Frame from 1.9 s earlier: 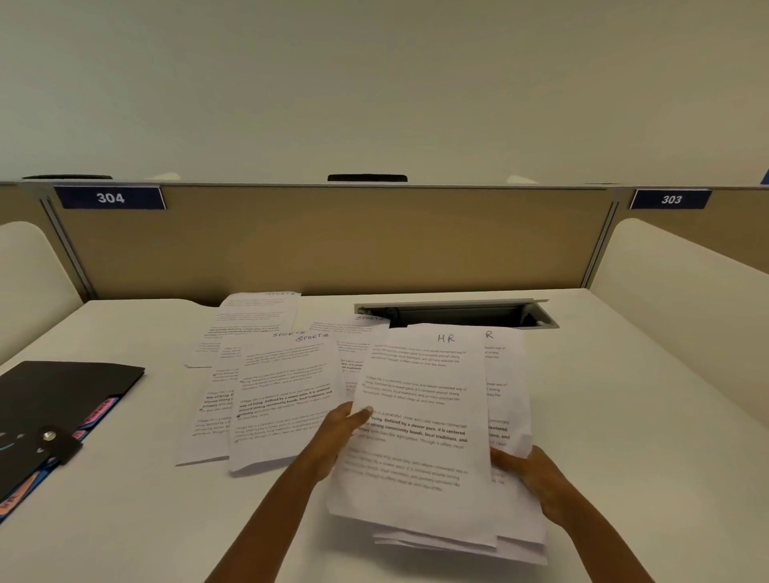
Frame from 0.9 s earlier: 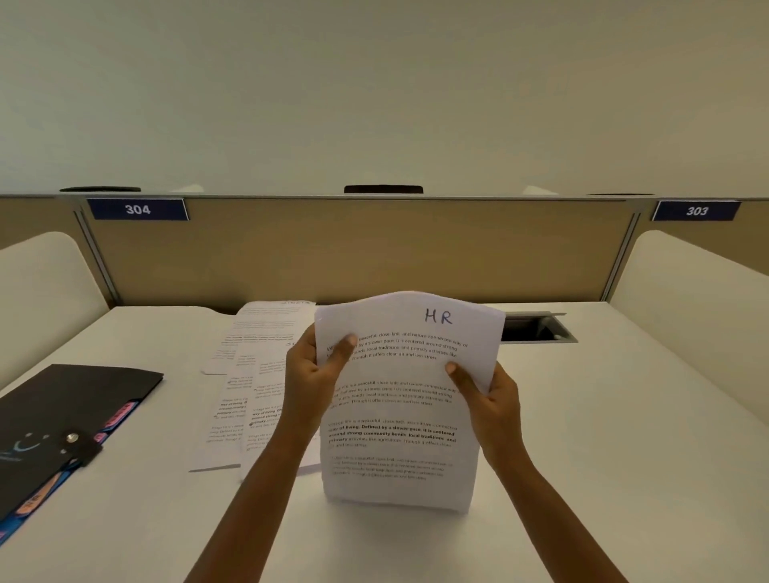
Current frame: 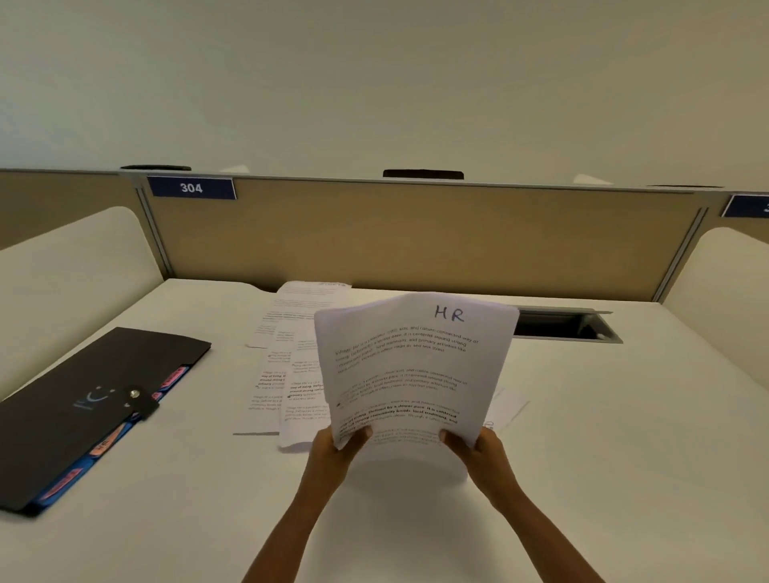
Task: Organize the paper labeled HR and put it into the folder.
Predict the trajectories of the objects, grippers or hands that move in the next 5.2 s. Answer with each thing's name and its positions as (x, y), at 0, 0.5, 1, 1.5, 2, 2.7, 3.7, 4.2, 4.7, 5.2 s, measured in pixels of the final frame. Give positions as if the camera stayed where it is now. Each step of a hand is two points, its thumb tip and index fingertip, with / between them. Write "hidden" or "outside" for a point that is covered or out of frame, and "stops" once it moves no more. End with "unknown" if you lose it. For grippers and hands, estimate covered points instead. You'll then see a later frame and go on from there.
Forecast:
paper stack labeled HR: (408, 385) (344, 401) (278, 409) (240, 407) (219, 411) (220, 415) (221, 412) (193, 401) (138, 385) (123, 384)
black smiley folder: (96, 409) (96, 409) (96, 409) outside outside outside outside outside outside outside
left hand: (379, 424)/(365, 414) (285, 423)/(297, 418) (214, 439)/(225, 437) (96, 447)/(71, 412) (80, 434)/(105, 390) (70, 429)/(85, 384) (66, 442)/(73, 417) (10, 391)/(26, 363) (5, 390)/outside (30, 376)/(15, 372)
right hand: (441, 433)/(440, 419) (368, 407)/(373, 400) (311, 431)/(312, 419) (269, 431)/(277, 418) (243, 430)/(252, 418) (242, 435)/(250, 422) (242, 434)/(256, 421) (217, 419)/(228, 407) (173, 391)/(181, 382) (139, 392)/(148, 381)

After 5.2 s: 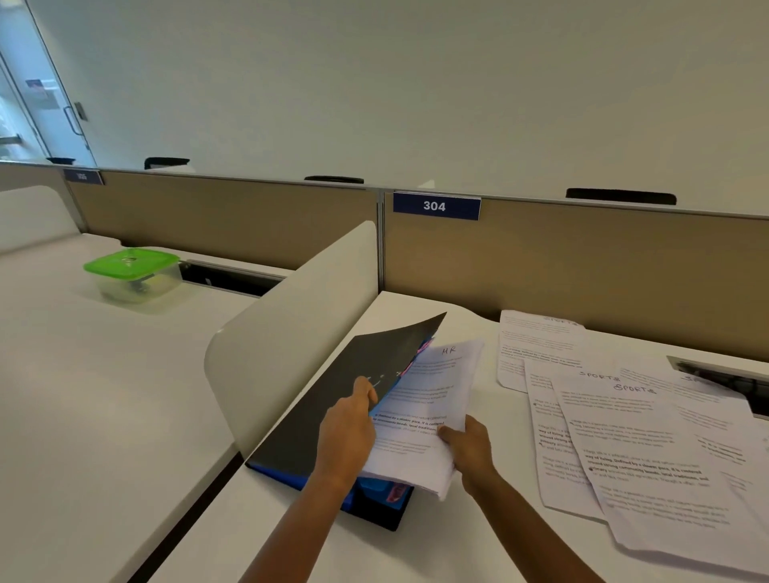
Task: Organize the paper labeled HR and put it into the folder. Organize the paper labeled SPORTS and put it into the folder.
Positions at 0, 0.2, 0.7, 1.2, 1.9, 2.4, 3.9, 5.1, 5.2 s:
paper stack labeled HR: (418, 415) (404, 422) hidden hidden hidden hidden hidden hidden hidden
black smiley folder: (336, 406) (341, 410) (351, 412) (357, 420) stops
sheet labeled SPORTS: (661, 469) (661, 469) (661, 469) (661, 469) (661, 469) (661, 469) (661, 469) (699, 428) (738, 419)
left hand: (378, 402)/(372, 398) (385, 402)/(379, 399) (388, 410)/(387, 408) (407, 449)/(397, 446) (425, 455)/(425, 407) (429, 430)/(416, 396) (601, 496)/(542, 482) (618, 519)/(592, 532) (620, 534)/(599, 537)
right hand: (439, 430)/(440, 417) (401, 424)/(403, 413) (390, 423)/(383, 425) (460, 452)/(453, 447) (555, 517)/(534, 512) (554, 548)/(532, 515) (682, 567)/(655, 543) outside outside

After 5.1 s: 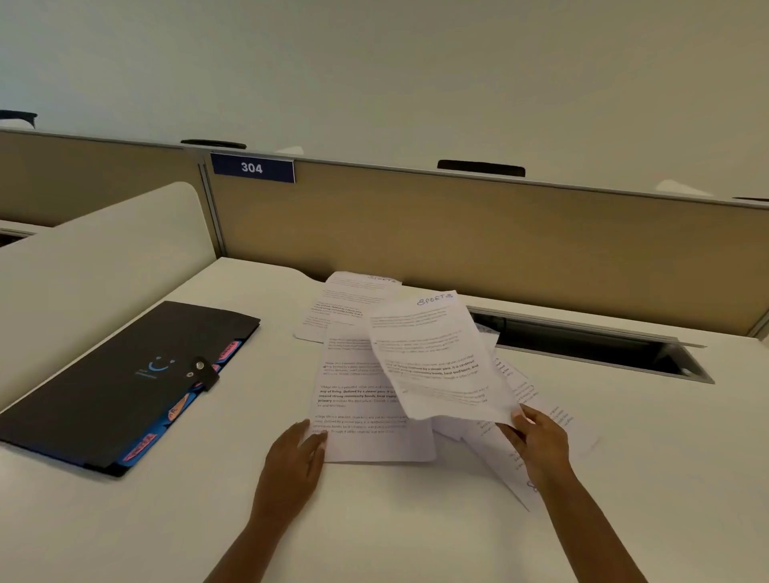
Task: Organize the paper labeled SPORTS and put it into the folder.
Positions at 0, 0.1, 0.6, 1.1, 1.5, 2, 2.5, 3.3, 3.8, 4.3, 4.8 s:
sheet labeled SPORTS: (435, 357) (460, 347) (388, 377) (318, 410) (332, 424) (356, 416) (339, 421) (377, 434) (392, 422) (382, 457) (366, 466)
sheet labeled SPORTS: (367, 397) (367, 397) (367, 397) (396, 385) (397, 377) hidden hidden hidden hidden hidden hidden
sheet labeled SPORTS: (481, 355) (481, 355) (481, 355) (481, 355) (481, 355) (481, 355) (437, 373) (443, 366) hidden hidden hidden
sheet labeled SPORTS: (535, 409) (535, 409) (535, 409) (535, 409) (535, 409) (535, 409) (535, 409) (535, 409) (535, 409) (512, 410) (502, 389)
left hand: (321, 433)/(321, 449) (321, 445)/(320, 452) (333, 369)/(349, 378) (277, 419)/(272, 403) (286, 417)/(287, 406) (313, 414)/(312, 398) (300, 411)/(301, 395) (331, 414)/(336, 406) (345, 409)/(347, 401) (340, 432)/(327, 408) (316, 431)/(318, 419)
right hand: (513, 414)/(511, 406) (520, 412)/(516, 407) (475, 425)/(473, 420) (417, 441)/(439, 430) (419, 439)/(415, 435) (424, 437)/(413, 431) (455, 431)/(455, 415) (462, 430)/(458, 425) (466, 472)/(462, 472) (505, 476)/(520, 438) (594, 434)/(584, 422)

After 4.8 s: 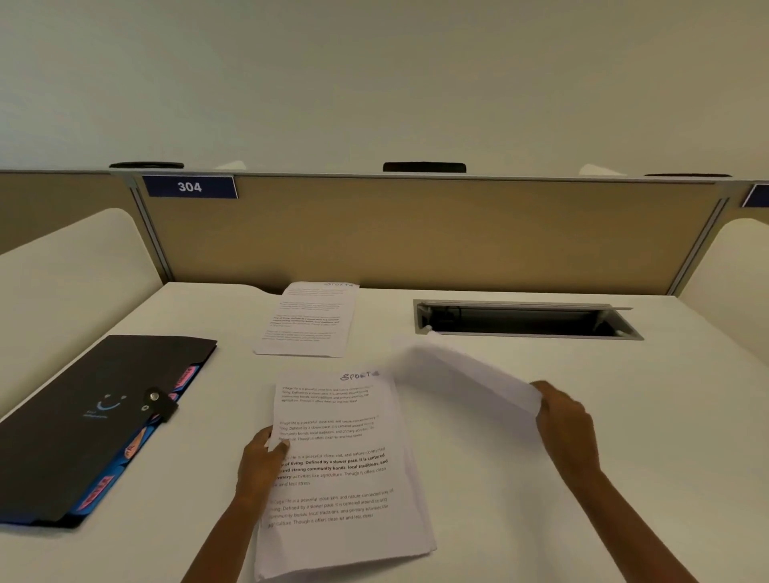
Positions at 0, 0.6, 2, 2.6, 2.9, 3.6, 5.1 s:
sheet labeled SPORTS: (342, 469) (349, 528) hidden hidden hidden hidden hidden
sheet labeled SPORTS: (463, 373) (388, 427) (390, 444) (382, 412) (407, 393) (414, 370) hidden
sheet labeled SPORTS: (310, 320) (310, 320) (310, 320) (310, 320) (310, 320) (311, 301) (412, 407)
left hand: (286, 442)/(287, 430) (315, 452)/(324, 444) (336, 414)/(336, 399) (326, 403)/(324, 386) (320, 384)/(315, 368) (347, 354)/(321, 347) (422, 445)/(434, 425)
right hand: (543, 399)/(534, 390) (481, 404)/(475, 401) (455, 377)/(456, 372) (418, 425)/(418, 414) (442, 396)/(444, 389) (454, 382)/(457, 385) (467, 409)/(455, 425)

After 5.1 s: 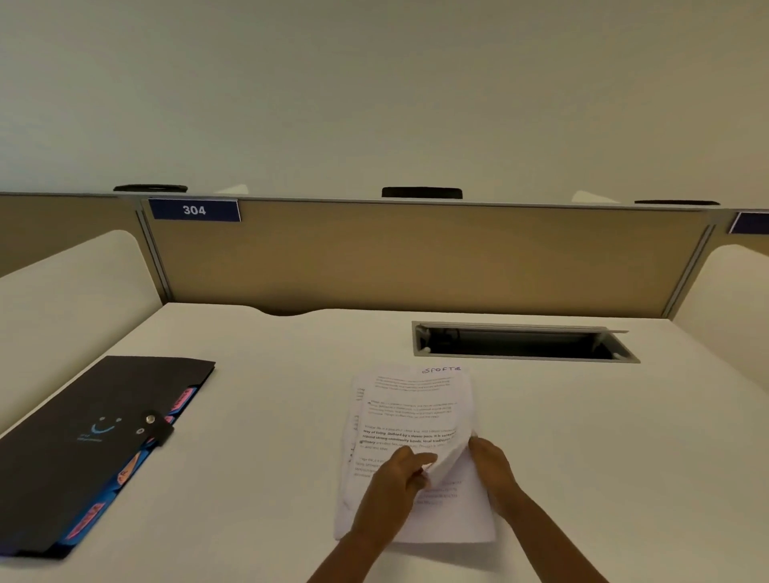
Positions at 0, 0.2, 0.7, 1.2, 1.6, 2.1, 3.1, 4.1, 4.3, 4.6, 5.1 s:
black smiley folder: (82, 439) (82, 439) (82, 439) (82, 439) (82, 439) (82, 439) (82, 439) (82, 439) (82, 439) (82, 439) (97, 443)
sheet labeled SPORTS: (412, 430) (416, 437) (413, 437) (393, 419) (404, 358) (388, 385) (380, 402) (321, 414) (277, 431) (251, 444) (246, 456)
left hand: (422, 470)/(433, 449) (440, 485)/(449, 465) (356, 451)/(328, 432) (348, 412)/(342, 401) (360, 343)/(338, 322) (333, 334)/(330, 328) (339, 418)/(337, 414) (285, 440)/(290, 436) (250, 447)/(256, 450) (163, 444)/(174, 454) (102, 494)/(79, 464)
right hand: (467, 433)/(454, 449) (470, 425)/(451, 438) (458, 460)/(458, 444) (443, 440)/(441, 420) (444, 373)/(453, 347) (452, 343)/(455, 333) (425, 405)/(430, 394) (380, 430)/(376, 415) (339, 440)/(337, 426) (310, 455)/(309, 442) (300, 467)/(303, 454)

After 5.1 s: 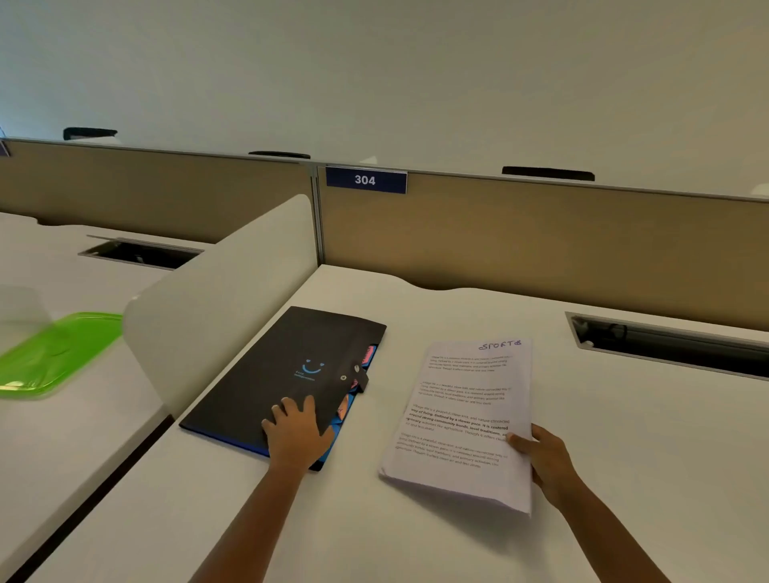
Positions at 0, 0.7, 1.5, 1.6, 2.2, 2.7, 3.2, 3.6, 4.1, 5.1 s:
black smiley folder: (288, 380) (286, 374) (287, 375) (287, 374) (280, 368) stops
left hand: (329, 425)/(305, 396) (317, 398)/(314, 401) (324, 409)/(321, 399) (326, 405)/(323, 396) (298, 369)/(288, 386) (316, 360)/(312, 352) (316, 370)/(313, 350) (316, 370)/(314, 351) (319, 375)/(318, 360) (310, 376)/(324, 350)
right hand: (508, 438)/(507, 426) (438, 432)/(437, 411) (343, 425)/(335, 420) (339, 422)/(335, 423) (324, 382)/(321, 401) (289, 391)/(298, 378) (335, 423)/(337, 408) (311, 407)/(344, 385) (315, 408)/(327, 388) (398, 402)/(402, 377)

